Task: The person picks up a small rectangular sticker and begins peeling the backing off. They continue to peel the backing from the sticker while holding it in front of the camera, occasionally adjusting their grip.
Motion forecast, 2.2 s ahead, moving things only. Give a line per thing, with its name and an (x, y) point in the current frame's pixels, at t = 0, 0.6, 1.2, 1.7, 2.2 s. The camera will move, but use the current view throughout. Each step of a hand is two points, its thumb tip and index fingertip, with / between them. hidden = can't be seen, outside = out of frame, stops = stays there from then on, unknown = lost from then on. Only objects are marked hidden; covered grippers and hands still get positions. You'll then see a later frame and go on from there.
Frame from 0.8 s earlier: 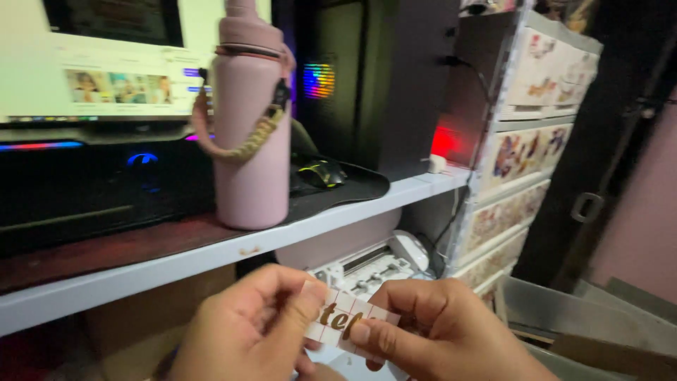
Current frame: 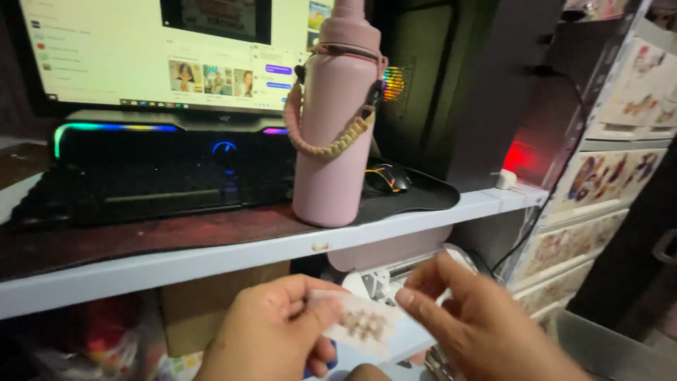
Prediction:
small rectangular sticker with gold lettering on white grid backing: (358, 322) (347, 337) (340, 351) (295, 306) (286, 301)
left hand: (332, 306)/(347, 308) (346, 336)/(346, 340) (329, 352)/(314, 364) (265, 292)/(272, 315) (265, 294)/(272, 310)
right hand: (403, 292)/(407, 303) (354, 332)/(363, 345) (339, 354)/(360, 362) (297, 305)/(324, 321) (294, 300)/(318, 315)

